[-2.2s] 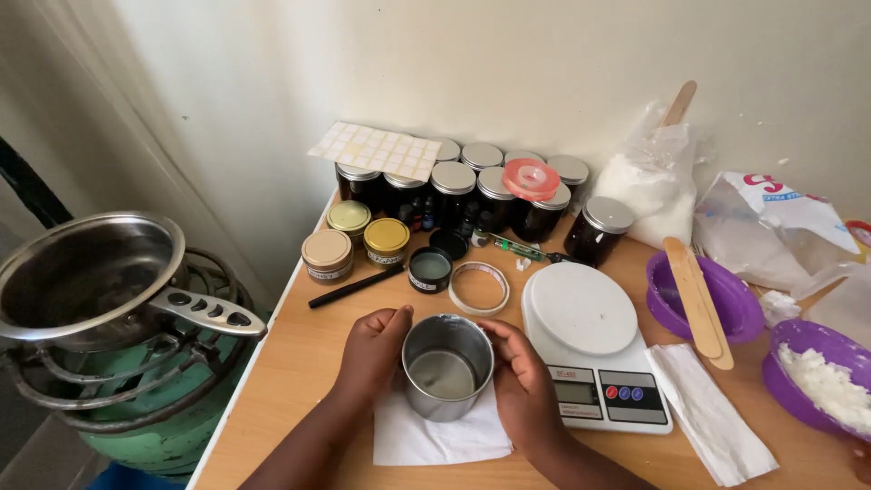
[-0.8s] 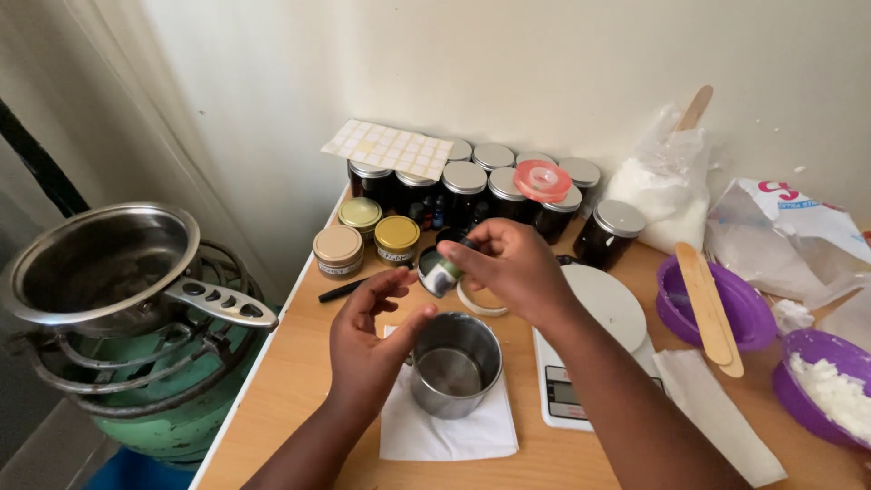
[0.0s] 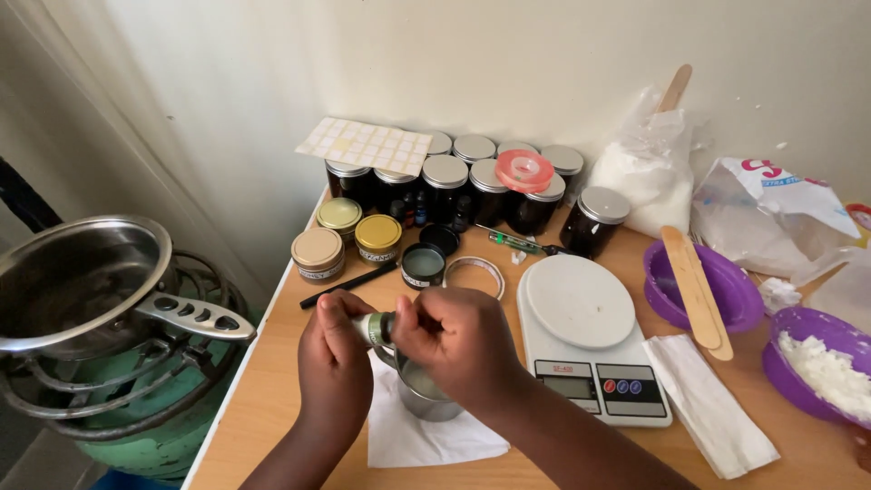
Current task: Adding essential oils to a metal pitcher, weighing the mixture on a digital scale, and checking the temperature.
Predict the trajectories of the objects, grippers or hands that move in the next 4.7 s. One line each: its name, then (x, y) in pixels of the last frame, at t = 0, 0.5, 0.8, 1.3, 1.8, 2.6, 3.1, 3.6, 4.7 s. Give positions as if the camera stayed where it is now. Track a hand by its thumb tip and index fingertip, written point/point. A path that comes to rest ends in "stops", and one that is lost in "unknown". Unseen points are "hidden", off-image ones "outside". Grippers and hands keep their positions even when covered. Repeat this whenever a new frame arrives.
small essential oil bottle with green and white label: (373, 328) (380, 309) (388, 302) (406, 313) (405, 310) (395, 302) (404, 319) (411, 324) (416, 326)
small black bottle cap: (391, 327) (400, 301) (421, 290) (434, 301) (441, 302) (473, 269) (480, 275) (479, 280) (474, 292)
left hand: (325, 299)/(372, 324) (353, 305)/(367, 299) (404, 312)/(377, 286) (422, 324)/(397, 302) (422, 325)/(400, 295) (400, 310)/(384, 291) (412, 326)/(397, 301) (420, 331)/(409, 305) (426, 333)/(419, 306)
right hand: (400, 303)/(430, 336) (409, 296)/(401, 286) (438, 274)/(435, 265) (455, 303)/(448, 304) (456, 317)/(450, 289) (480, 280)/(480, 256) (487, 282)/(482, 261) (486, 283)/(479, 266) (477, 292)/(473, 283)

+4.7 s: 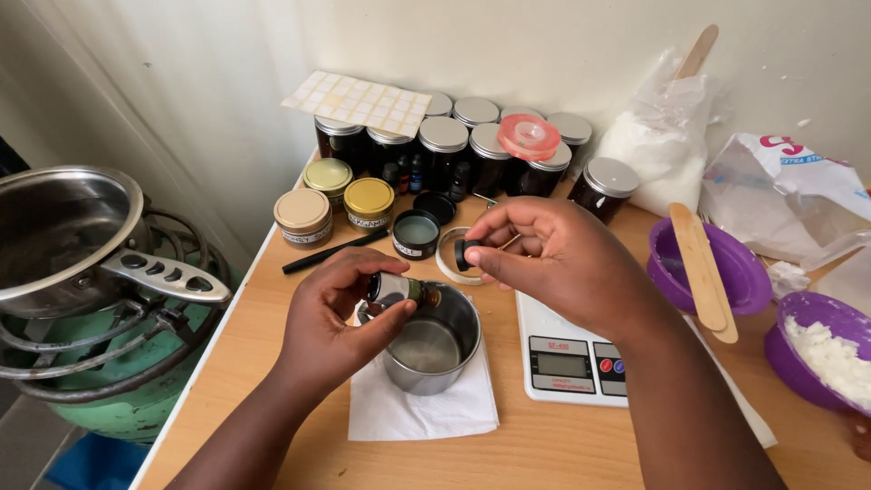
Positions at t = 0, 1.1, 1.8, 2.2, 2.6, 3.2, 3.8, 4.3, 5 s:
right hand: (470, 256)/(466, 247) (466, 260)/(462, 251) (459, 271)/(454, 259) stops

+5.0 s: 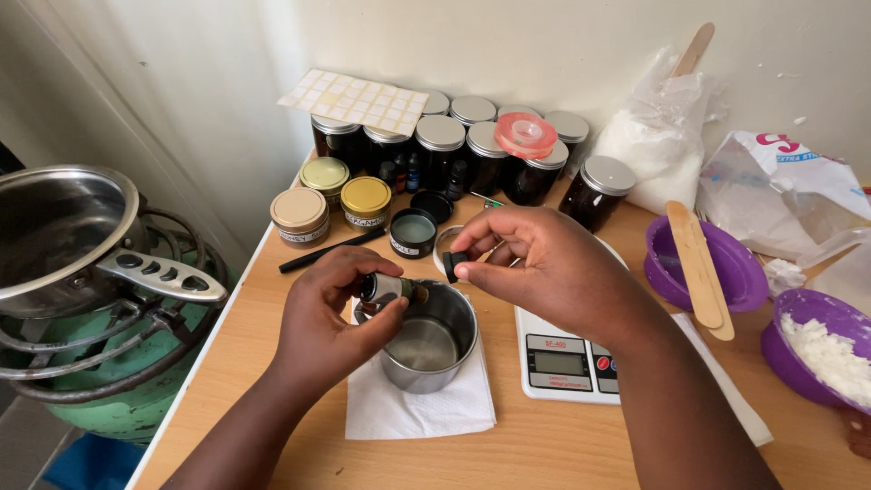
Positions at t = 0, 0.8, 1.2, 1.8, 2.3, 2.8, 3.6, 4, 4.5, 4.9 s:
small essential oil bottle with green and white label: (393, 290) (387, 282) (395, 282) (400, 289) (395, 287) (397, 291) (370, 269) (371, 272) (377, 281) (467, 193)
small black bottle cap: (455, 265) (452, 267) (446, 267) (447, 266) (448, 266) (447, 265) (411, 260) (414, 264) (409, 271) (502, 186)
left hand: (400, 301)/(400, 275) (395, 289)/(389, 264) (400, 292)/(392, 267) (405, 294)/(400, 274) (401, 293)/(394, 271) (407, 298)/(402, 280) (380, 282)/(374, 255) (385, 290)/(379, 258) (400, 309)/(380, 263) (384, 273)/(341, 200)
right hand: (455, 271)/(449, 258) (454, 271)/(448, 261) (448, 272)/(444, 260) (450, 271)/(446, 258) (449, 271)/(445, 259) (449, 271)/(445, 257) (419, 275)/(411, 245) (420, 271)/(427, 269) (414, 253)/(453, 287) (503, 181)/(503, 194)

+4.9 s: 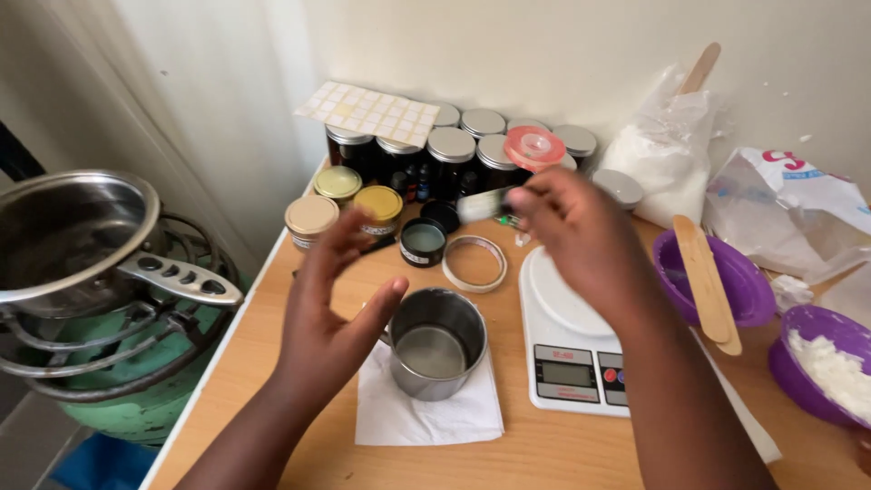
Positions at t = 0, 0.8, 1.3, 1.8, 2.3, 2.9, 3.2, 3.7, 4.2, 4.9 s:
metal pitcher: (435, 343) (435, 343) (432, 328) (464, 305) (473, 312) (466, 307) (453, 320) (423, 341) (412, 339) (412, 342)
small essential oil bottle with green and white label: (480, 206) (514, 232) stops
small black bottle cap: (514, 199) (518, 217) stops
left hand: (399, 282)/(359, 210) (382, 269)/(389, 279) (369, 257)/(373, 317) (349, 249)/(376, 265) (356, 251)/(377, 275) (360, 251)/(376, 264) (395, 271)/(414, 282) (384, 261)/(363, 307) (358, 266)/(360, 302) (362, 273)/(356, 307)
right hand: (515, 194)/(515, 206) (422, 391)/(415, 265) (423, 376)/(411, 277) (455, 351)/(455, 256) (467, 359)/(467, 271) (462, 355)/(466, 272) (449, 368)/(453, 279) (420, 391)/(413, 263) (436, 262)/(440, 221) (633, 400)/(603, 384)

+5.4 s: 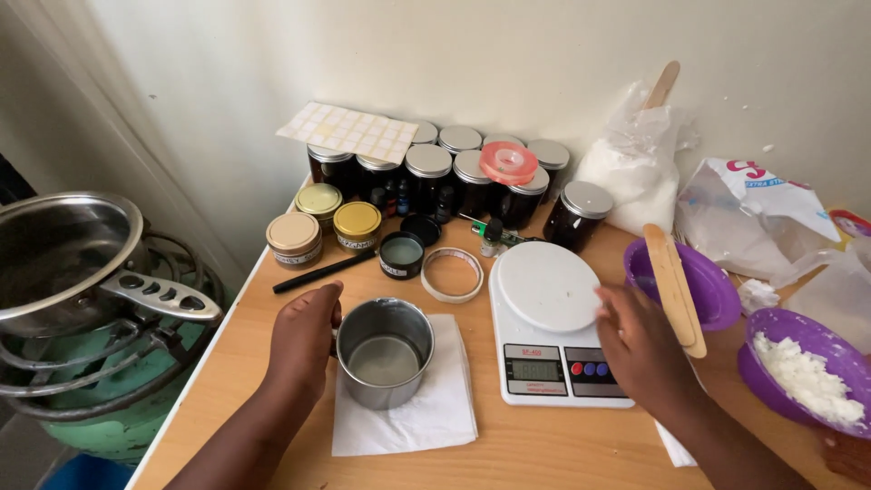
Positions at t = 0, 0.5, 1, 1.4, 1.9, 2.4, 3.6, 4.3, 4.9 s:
open black tin with white label: (400, 255) (400, 255) (400, 255) (399, 250) (457, 244) (564, 290) stops
left hand: (337, 285)/(331, 322) (339, 287)/(339, 319) (338, 285)/(339, 316) (342, 283)/(340, 316) (341, 285)/(338, 315) (340, 286)/(339, 315) (341, 285)/(328, 322) (295, 273)/(336, 313) (310, 271)/(329, 299)
right hand: (601, 312)/(595, 288) (544, 327)/(545, 291) (426, 278)/(429, 241) (384, 269)/(397, 217) (446, 265)/(460, 202) (549, 308)/(563, 250) (607, 396)/(611, 408) (609, 389)/(596, 392) (602, 306)/(607, 287)

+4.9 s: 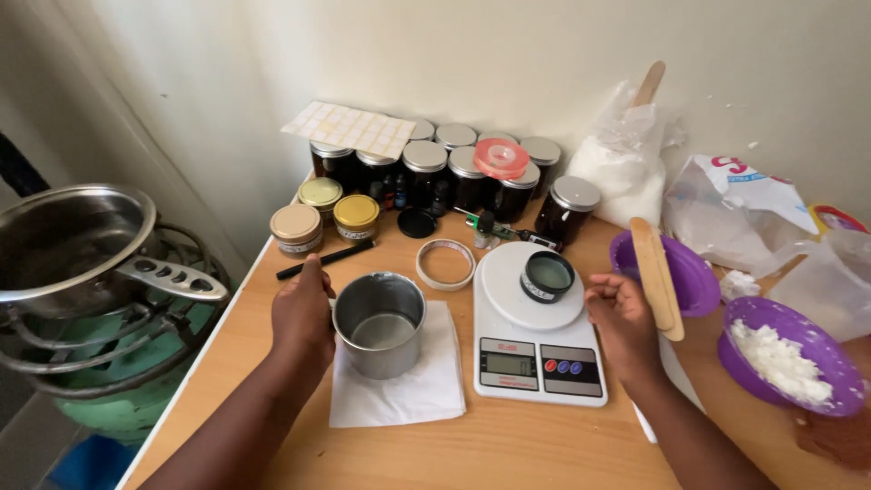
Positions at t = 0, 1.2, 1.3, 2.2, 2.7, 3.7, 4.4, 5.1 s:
metal pitcher: (380, 323) (543, 218) (545, 219) (570, 226) (575, 226) (550, 194) (556, 186) (571, 183)
left hand: (311, 259)/(328, 285) (529, 135)/(509, 175) (539, 139)/(519, 176) (602, 170)/(567, 194) (613, 175)/(588, 194) (650, 217)/(601, 222) (655, 238)/(624, 227) (641, 241)/(618, 228)
right hand: (588, 295)/(593, 277) (587, 308)/(589, 288) (586, 309)/(589, 287) (586, 310)/(587, 289) (620, 243)/(625, 218) (625, 240)/(611, 232) (622, 216)/(606, 223) (604, 175)/(602, 183)

